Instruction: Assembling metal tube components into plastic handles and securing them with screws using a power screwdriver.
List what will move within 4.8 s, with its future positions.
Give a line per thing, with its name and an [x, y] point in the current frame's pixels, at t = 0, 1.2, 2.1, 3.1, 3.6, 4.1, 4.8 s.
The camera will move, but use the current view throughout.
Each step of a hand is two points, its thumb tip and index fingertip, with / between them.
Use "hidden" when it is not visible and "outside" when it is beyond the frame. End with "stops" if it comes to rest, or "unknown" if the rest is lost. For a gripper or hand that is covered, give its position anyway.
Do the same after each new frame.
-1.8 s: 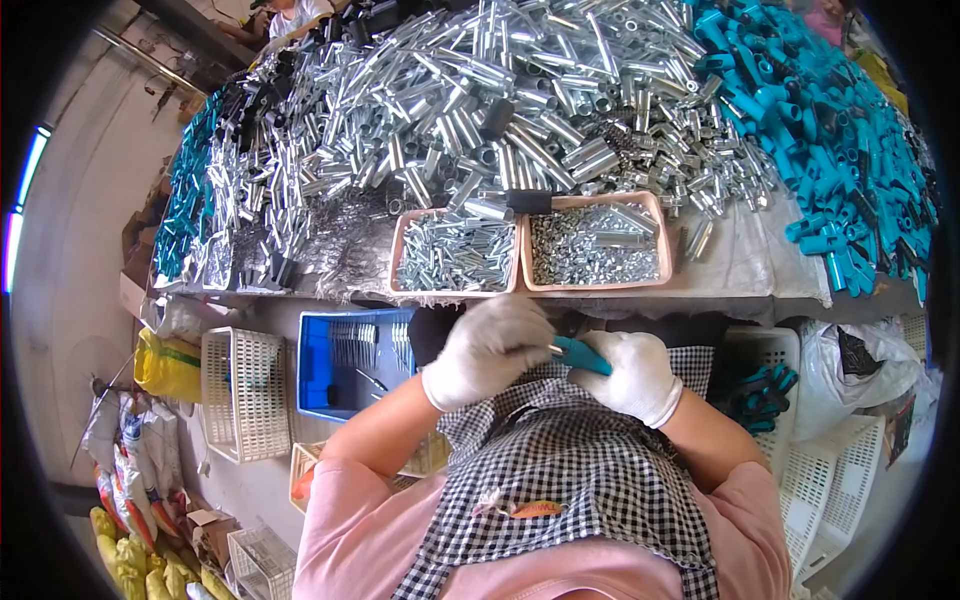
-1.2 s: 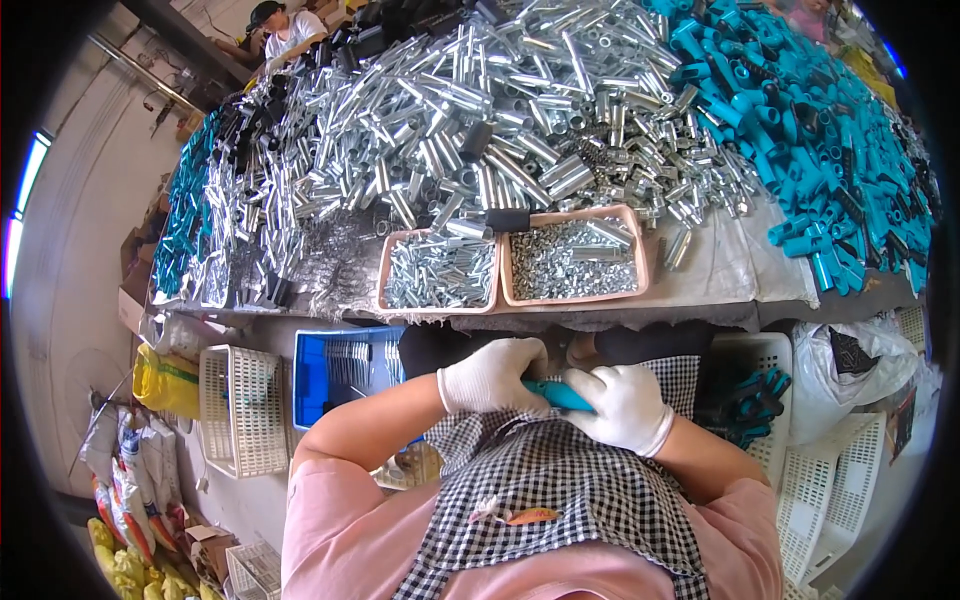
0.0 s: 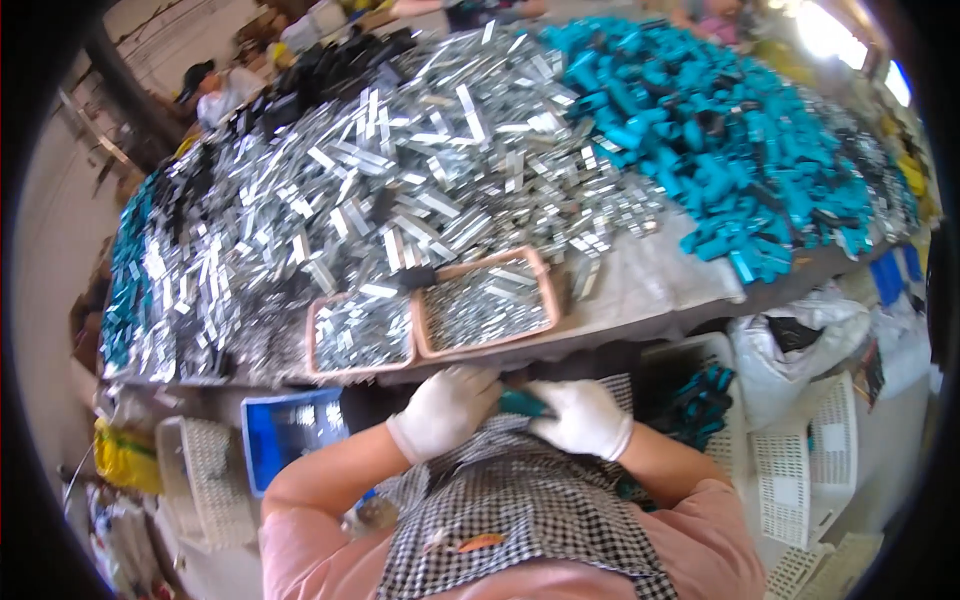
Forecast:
teal sleeve with metal tube core: [522, 402] [532, 395] [544, 352] [504, 375] [519, 389] [510, 392] [505, 358]
left hand: [491, 414]/[496, 393] [506, 403]/[518, 377] [472, 306]/[462, 307] [492, 384]/[489, 373] [491, 396]/[486, 384] [487, 410]/[481, 385] [456, 329]/[435, 287]
right hand: [531, 421]/[528, 395] [553, 413]/[531, 356] [559, 374]/[540, 344] [518, 387]/[495, 370] [522, 408]/[511, 374] [525, 418]/[500, 376] [521, 384]/[505, 350]

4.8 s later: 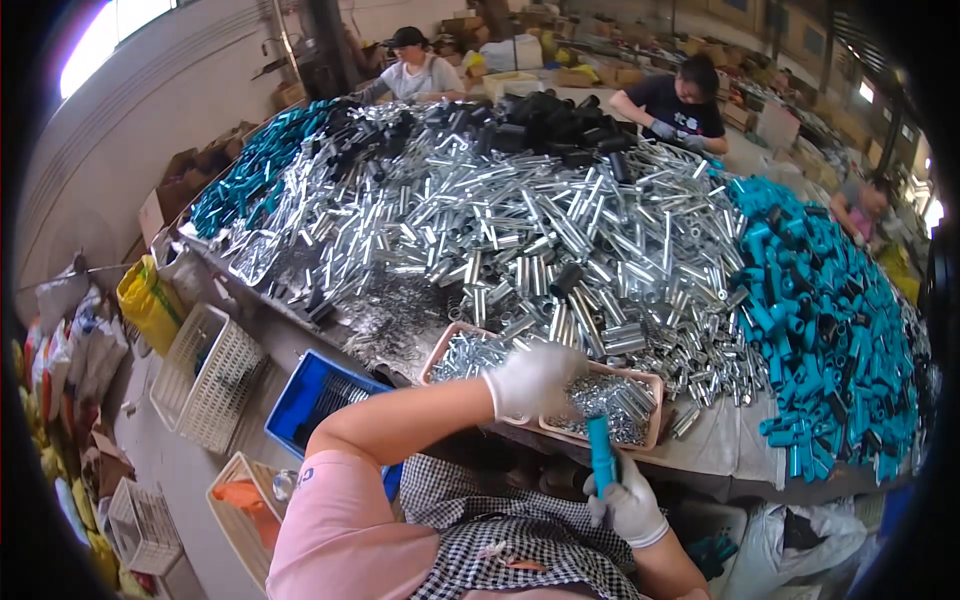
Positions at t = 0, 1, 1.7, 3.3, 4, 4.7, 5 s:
teal sleeve with metal tube core: [602, 457] [599, 461] [570, 490] [518, 479] [557, 478] [546, 487] [502, 472]
black rubber grip sleeve: [566, 280] [569, 265] [563, 448] [542, 473] [588, 480] [586, 485] [550, 474]
teal L-shaped handle: hidden hidden hidden hidden hidden [752, 418] [648, 500]
dark coil spring: hidden hidden hidden [693, 393] [661, 439] [624, 482] [590, 475]
left hand: [579, 417]/[577, 374] [575, 291]/[578, 256] [565, 437]/[576, 417] [541, 501]/[537, 476] [581, 502]/[579, 477] [579, 501]/[578, 476] [532, 490]/[534, 467]
right hand: [609, 484]/[600, 451] [609, 483]/[592, 460] [583, 491]/[563, 472] [683, 403]/[692, 389] [742, 427]/[753, 393] [777, 374]/[746, 389] [657, 519]/[631, 473]

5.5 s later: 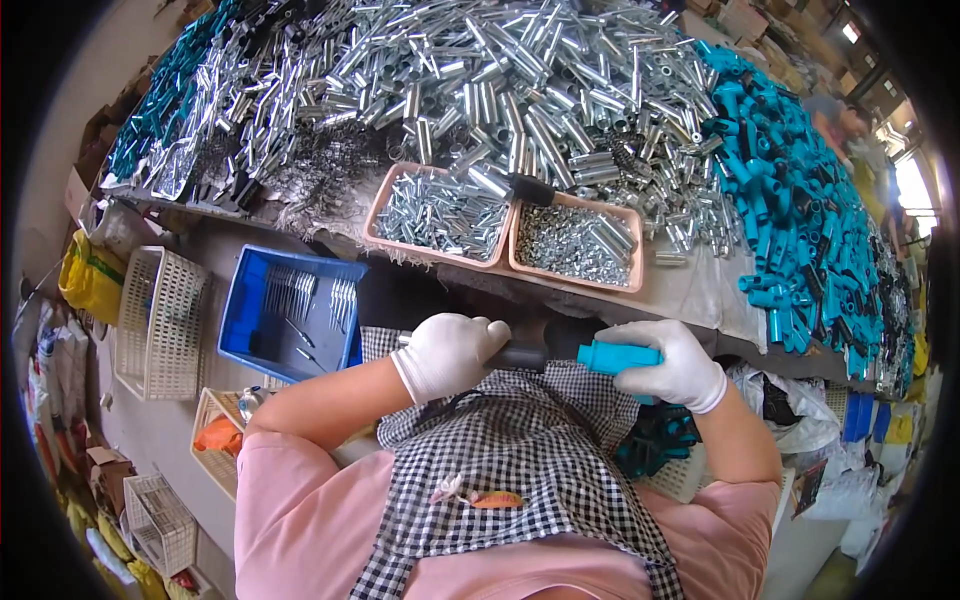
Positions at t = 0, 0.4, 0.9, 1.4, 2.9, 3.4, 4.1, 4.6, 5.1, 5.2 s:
teal sleeve with metal tube core: [458, 349] [464, 360] [456, 336] [457, 359] [455, 379] [459, 343] [542, 254] [552, 287] [529, 338] [532, 347]
black rubber grip sleeve: [518, 355] [531, 364] [519, 351] [511, 369] [509, 388] [494, 331] [567, 307] [523, 319] [477, 332] [468, 334]
teal L-shaped handle: [627, 360] [603, 379] [586, 363] [562, 383] [585, 381] [561, 302] [588, 351] [514, 350] [446, 335] [435, 332]
short threaded metal fitting: hidden hidden hidden hidden hidden hidden hidden [735, 240] [683, 296] [629, 338]
left hand: [485, 361]/[490, 342] [496, 385]/[499, 360] [478, 356]/[487, 337] [474, 372]/[488, 357] [488, 376]/[490, 359] [494, 356]/[490, 336] [520, 230]/[526, 184] [573, 287]/[570, 294] [570, 349]/[563, 347] [572, 358]/[564, 359]
right hand: [618, 383]/[602, 338] [594, 398]/[579, 364] [569, 391]/[557, 347] [570, 391]/[548, 361] [661, 325]/[635, 295] [555, 412]/[557, 328] [561, 368]/[589, 292] [721, 239]/[729, 242] [676, 305]/[682, 286] [636, 347]/[638, 340]

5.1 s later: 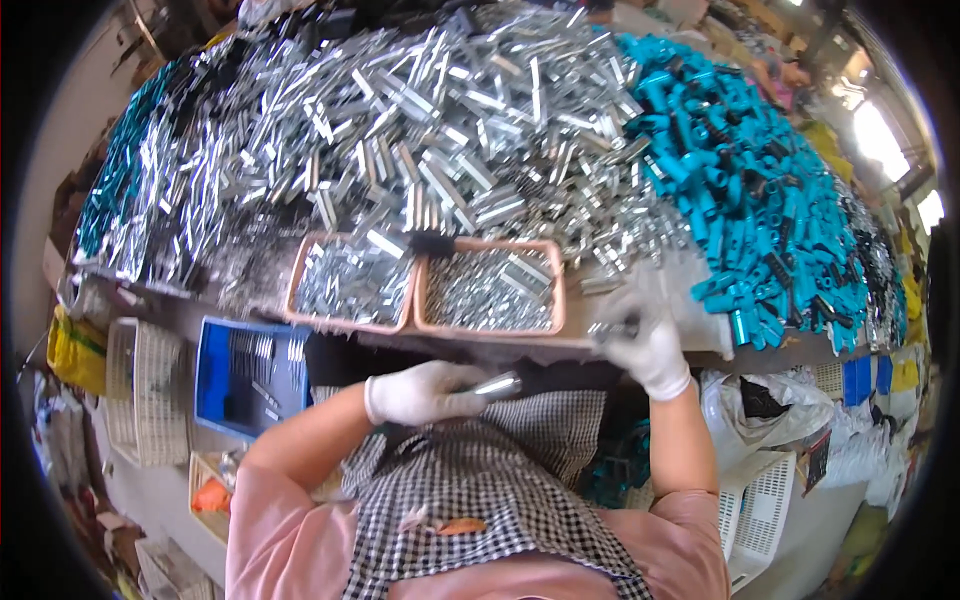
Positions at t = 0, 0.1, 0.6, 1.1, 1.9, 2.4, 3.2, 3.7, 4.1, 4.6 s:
teal sleeve with metal tube core: [447, 396] [453, 404] [425, 416] [412, 422] [409, 420] [408, 422] [405, 425] [409, 421] [457, 394] [496, 371]
black rubber grip sleeve: [392, 397] [387, 399] [362, 408] [355, 421] [349, 418] [349, 419] [348, 416] [353, 410] hidden hidden
teal L-shaped handle: [364, 404] [355, 401] [316, 390] [315, 414] [310, 409] [310, 410] [309, 406] [308, 393] [424, 403] [530, 402]
short threaded metal fitting: [612, 328] [548, 387] [505, 420] [499, 419] [494, 416] [494, 419] [499, 428] [477, 431] hidden hidden
left hand: [486, 405]/[488, 398] [490, 412]/[492, 409] [458, 439]/[443, 410] [448, 443]/[436, 418] [445, 440]/[435, 412] [447, 442]/[433, 415] [443, 446]/[429, 423] [439, 447]/[426, 426] [366, 355]/[364, 346] [498, 376]/[509, 380]
right hand: [606, 339]/[609, 318] [558, 394]/[555, 390] [493, 420]/[490, 397] [479, 438]/[492, 406] [480, 434]/[494, 415] [473, 440]/[490, 408] [488, 444]/[489, 419] [463, 438]/[493, 438] [474, 413]/[466, 379] [499, 393]/[499, 396]

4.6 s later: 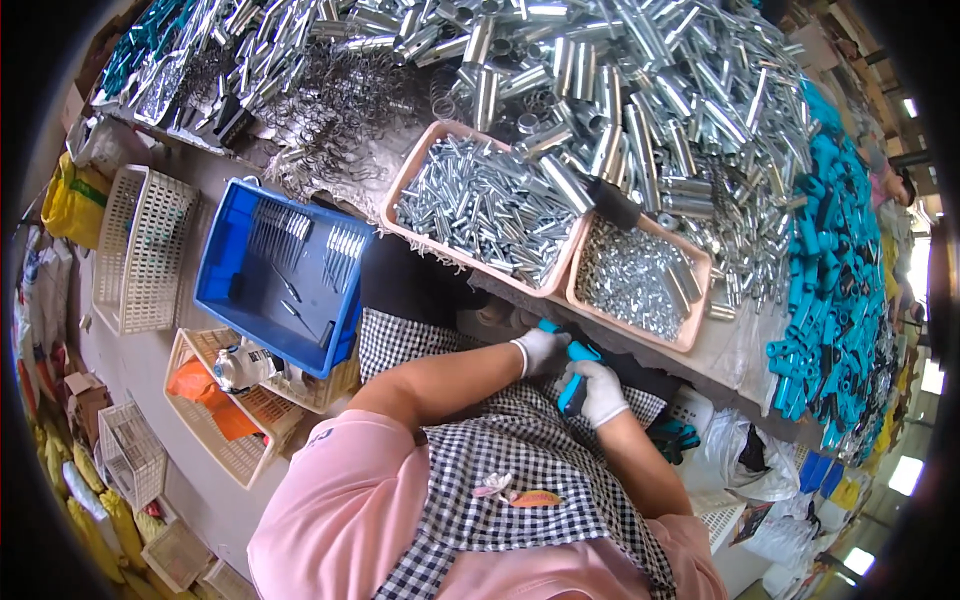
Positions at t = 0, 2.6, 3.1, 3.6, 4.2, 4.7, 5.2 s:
teal sleeve with metal tube core: [552, 330] hidden hidden hidden [612, 437] hidden hidden
teal L-shaped handle: [578, 375] hidden hidden hidden [649, 468] hidden hidden
left hand: [546, 331]/[555, 339] [486, 331]/[492, 315] [488, 333]/[493, 319] [498, 348]/[497, 330] [539, 354]/[549, 366] [554, 387]/[552, 381] [568, 394]/[564, 377]
right hand: [560, 363]/[556, 364] [459, 297]/[468, 287] [472, 286]/[481, 277] [489, 283]/[498, 280] [633, 483]/[650, 438] [623, 519]/[629, 511] [606, 449]/[606, 443]

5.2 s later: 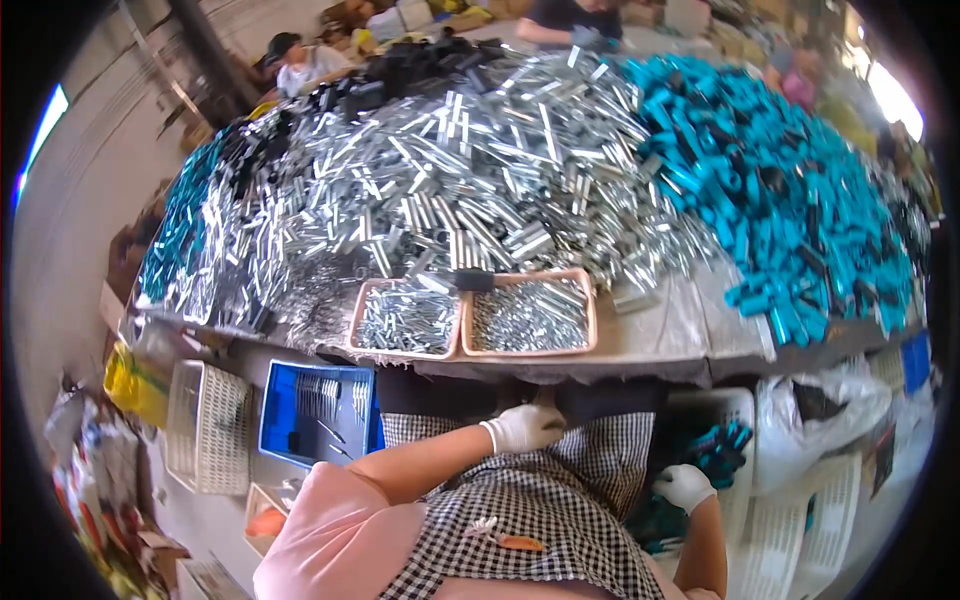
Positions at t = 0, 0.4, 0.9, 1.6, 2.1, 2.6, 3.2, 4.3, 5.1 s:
wide silver metal tube: hidden [568, 305] [584, 283] [567, 334] [533, 403] [565, 355] [563, 370] [572, 287] [518, 415]
slim silver metal tube: hidden hidden [467, 218] [546, 291] [534, 319] [522, 348] [539, 338] [559, 255] [494, 417]
black rubber grip sleeve: [473, 279] [473, 279] [473, 279] [473, 279] [473, 279] [473, 279] [482, 288] [506, 293] [493, 296]
left hand: [559, 434]/[558, 425] [533, 408]/[539, 396] [474, 223]/[472, 203] [527, 296]/[548, 290] [482, 330]/[473, 298] [409, 197]/[397, 200] [471, 285]/[463, 267] [484, 283]/[488, 279] [502, 440]/[502, 413]
right hand: [651, 488]/[652, 484] [580, 327]/[587, 310] [581, 292]/[578, 277] [548, 349]/[556, 340] [510, 418]/[515, 396] [575, 350]/[568, 349] [570, 370]/[559, 355] [559, 301]/[567, 282] [511, 420]/[500, 395]

